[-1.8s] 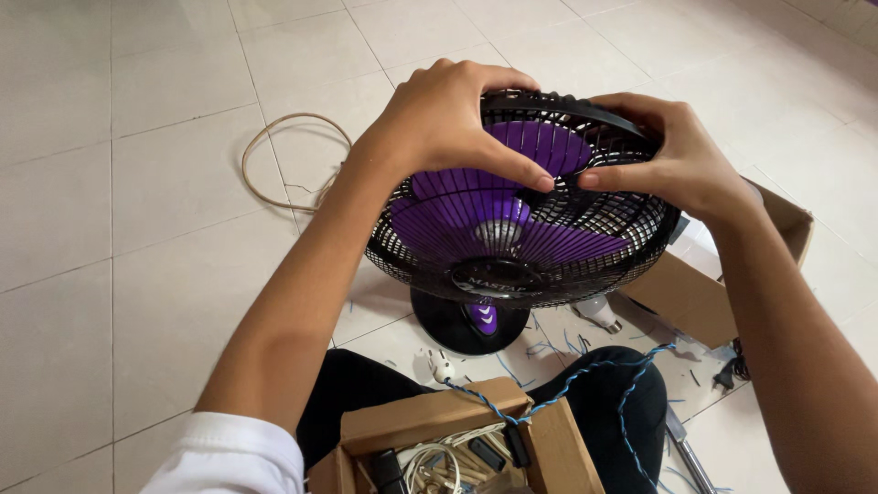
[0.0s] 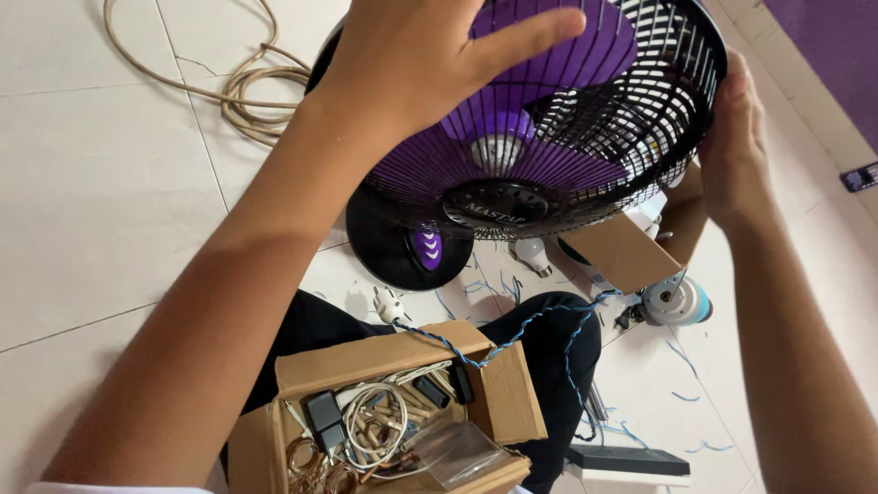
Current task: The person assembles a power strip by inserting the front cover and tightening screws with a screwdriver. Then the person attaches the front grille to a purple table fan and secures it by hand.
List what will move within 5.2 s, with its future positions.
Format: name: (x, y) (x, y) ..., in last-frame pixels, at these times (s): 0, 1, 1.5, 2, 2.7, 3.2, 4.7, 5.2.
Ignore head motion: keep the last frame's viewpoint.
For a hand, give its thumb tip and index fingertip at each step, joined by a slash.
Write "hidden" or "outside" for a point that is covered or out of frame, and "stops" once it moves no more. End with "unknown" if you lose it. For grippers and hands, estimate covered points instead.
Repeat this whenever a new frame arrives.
black and purple table fan: (505, 137) (504, 145) (491, 140) (475, 133) (517, 148) (549, 132) (500, 141) (498, 137)
right hand: (749, 69)/(680, 50) (670, 86)/outside unknown

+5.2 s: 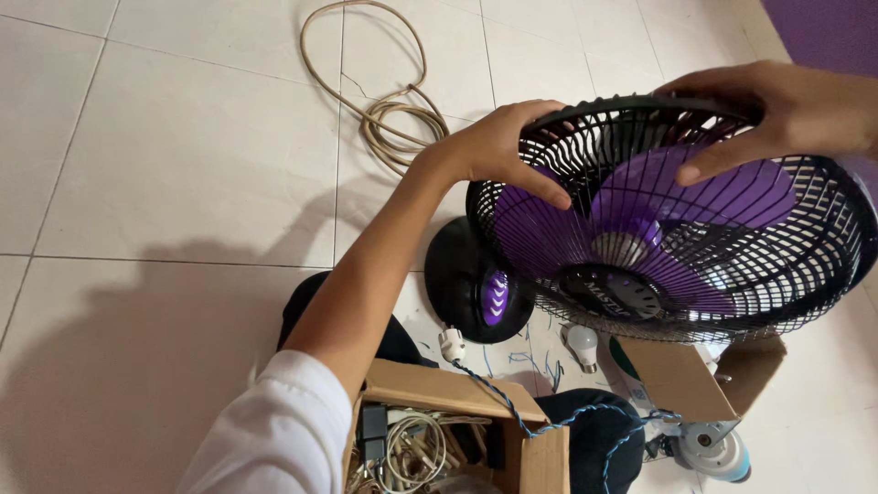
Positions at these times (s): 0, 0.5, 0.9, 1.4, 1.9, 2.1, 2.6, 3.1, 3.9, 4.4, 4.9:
black and purple table fan: (628, 237) (627, 230) (622, 226) (616, 227) (614, 226) (615, 228) (625, 223) (626, 245) (611, 258) (610, 262) (625, 239)
left hand: (557, 211)/(568, 114) (549, 188)/(526, 113) (550, 179)/(530, 120) (549, 182)/(533, 122) (547, 183)/(531, 117) (547, 181)/(533, 120) (550, 169)/(536, 121) (598, 189)/(605, 128) (611, 203)/(581, 192) (616, 196)/(609, 158) (462, 137)/(508, 136)
right hand: (669, 180)/(666, 110) (654, 207)/(787, 135) (658, 205)/(750, 149) (651, 217)/(715, 150) (659, 220)/(723, 163) (659, 213)/(720, 154) (667, 205)/(737, 132) (673, 243)/(739, 165) (653, 206)/(646, 191) (645, 195)/(652, 161) (744, 302)/(762, 258)

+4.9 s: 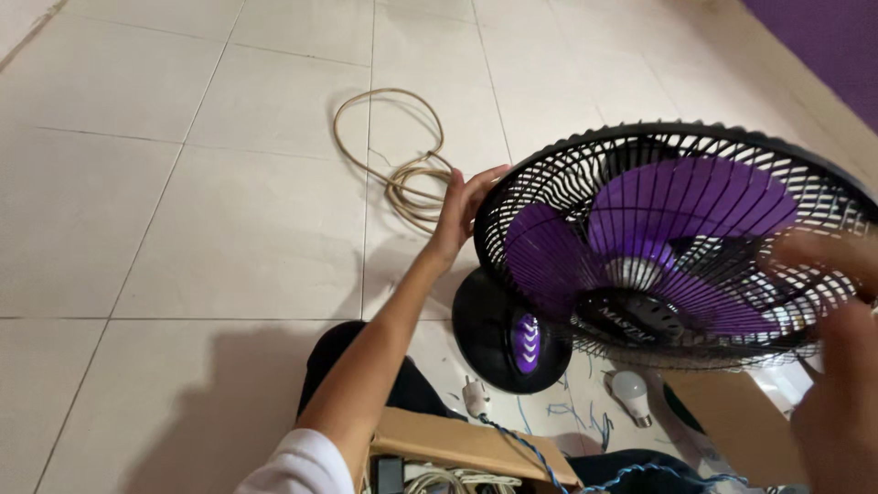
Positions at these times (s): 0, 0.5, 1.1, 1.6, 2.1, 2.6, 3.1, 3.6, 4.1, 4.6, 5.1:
black and purple table fan: (641, 263) (636, 259) (602, 260) (634, 247) (614, 235) (604, 244) (611, 236) (601, 248) (598, 251) (605, 249) (638, 275)
left hand: (456, 170)/(506, 169) (487, 210)/(487, 198) (486, 204)/(486, 190) (443, 188)/(482, 192) (437, 210)/(461, 207) (446, 224)/(468, 208) (479, 253)/(505, 232) (473, 258)/(493, 239) (470, 264)/(491, 247) (470, 247)/(499, 235) (549, 142)/(559, 149)
right hand: (781, 311)/(794, 260) (672, 456)/(644, 457) (677, 459)/(663, 462) (713, 384)/(699, 369) (693, 331)/(677, 291) (681, 334)/(666, 296) (642, 324)/(633, 292) (620, 330)/(612, 301) (615, 331)/(605, 301) (647, 333)/(636, 306) outside/(814, 268)

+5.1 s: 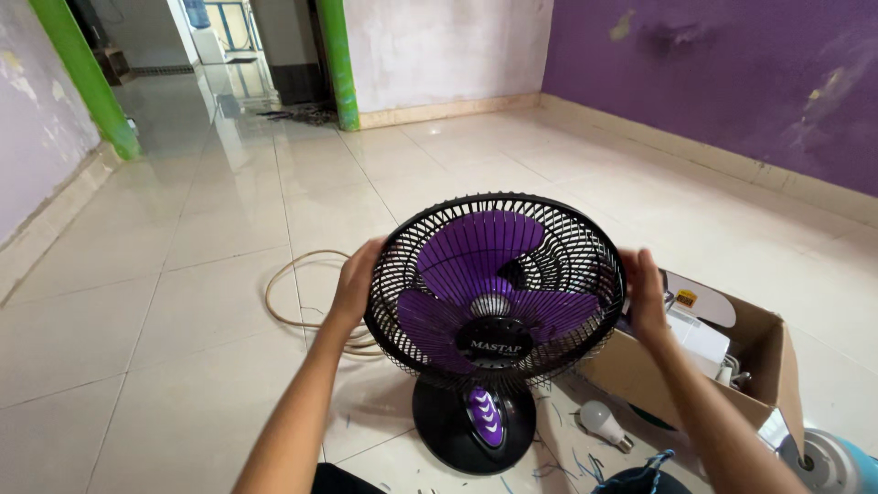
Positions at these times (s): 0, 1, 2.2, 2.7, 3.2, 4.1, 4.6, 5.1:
black and purple table fan: (490, 302) (492, 294) (507, 293) (507, 291) (506, 289) (500, 295) (475, 303) (493, 304)
left hand: (376, 240)/(398, 241) (488, 260)/(502, 194) (513, 265)/(520, 201) (514, 263)/(521, 201) (514, 262)/(521, 200) (520, 263)/(527, 202) (329, 263)/(353, 232) (361, 338)/(376, 313)
right hand: (643, 247)/(603, 247) (537, 247)/(538, 208) (561, 270)/(553, 220) (559, 267)/(549, 220) (576, 258)/(563, 219) (629, 282)/(598, 277) (610, 334)/(580, 313) (577, 366)/(532, 339)

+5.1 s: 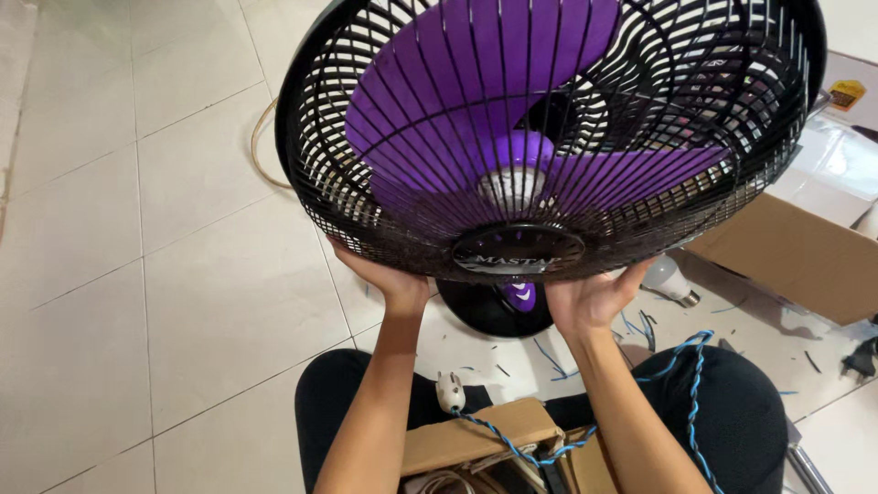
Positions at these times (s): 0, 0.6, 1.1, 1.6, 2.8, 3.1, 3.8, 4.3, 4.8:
black and purple table fan: (521, 165) (518, 164) (514, 166) (515, 169) (516, 170) (524, 171) (498, 193) (497, 196) (517, 211)
left hand: (329, 238)/(352, 195) (347, 234)/(368, 199) (349, 233)/(373, 200) (350, 237)/(375, 202) (352, 239)/(377, 207) (294, 47)/(342, 57) (446, 18)/outside outside outside
right hand: (655, 255)/(585, 207) (619, 255)/(613, 244) (612, 251)/(613, 243) (613, 250)/(616, 244) (619, 253)/(615, 247) (654, 251)/(629, 233) (631, 258)/(612, 247) (628, 264)/(608, 254) (636, 281)/(622, 279)

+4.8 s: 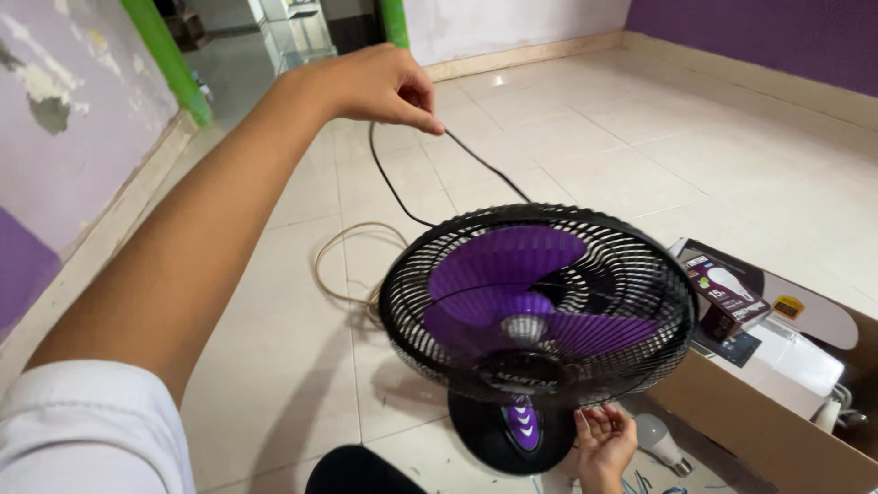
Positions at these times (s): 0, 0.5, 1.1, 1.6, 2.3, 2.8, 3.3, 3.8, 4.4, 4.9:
black power cord: (442, 129) (449, 99) (438, 150) (439, 171) (295, 368) (379, 371) (431, 371) (620, 201) hidden hidden
left hand: (438, 128)/(420, 124) (449, 102)/(456, 108) (435, 97)/(437, 106) (370, 166)/(367, 165) (343, 296)/(344, 313) (374, 325)/(379, 332) (424, 360)/(431, 353) (426, 318)/(437, 303) (440, 359)/(448, 329) (394, 251)/(414, 223)
right hand: (619, 413)/(607, 410) (642, 219)/(631, 222) (449, 180)/(460, 191) (657, 116)/(699, 117) (329, 423)/(343, 418) (488, 420)/(498, 425) (640, 383)/(647, 384) (623, 170)/(636, 161) (448, 214)/(460, 231) (600, 289)/(587, 228)

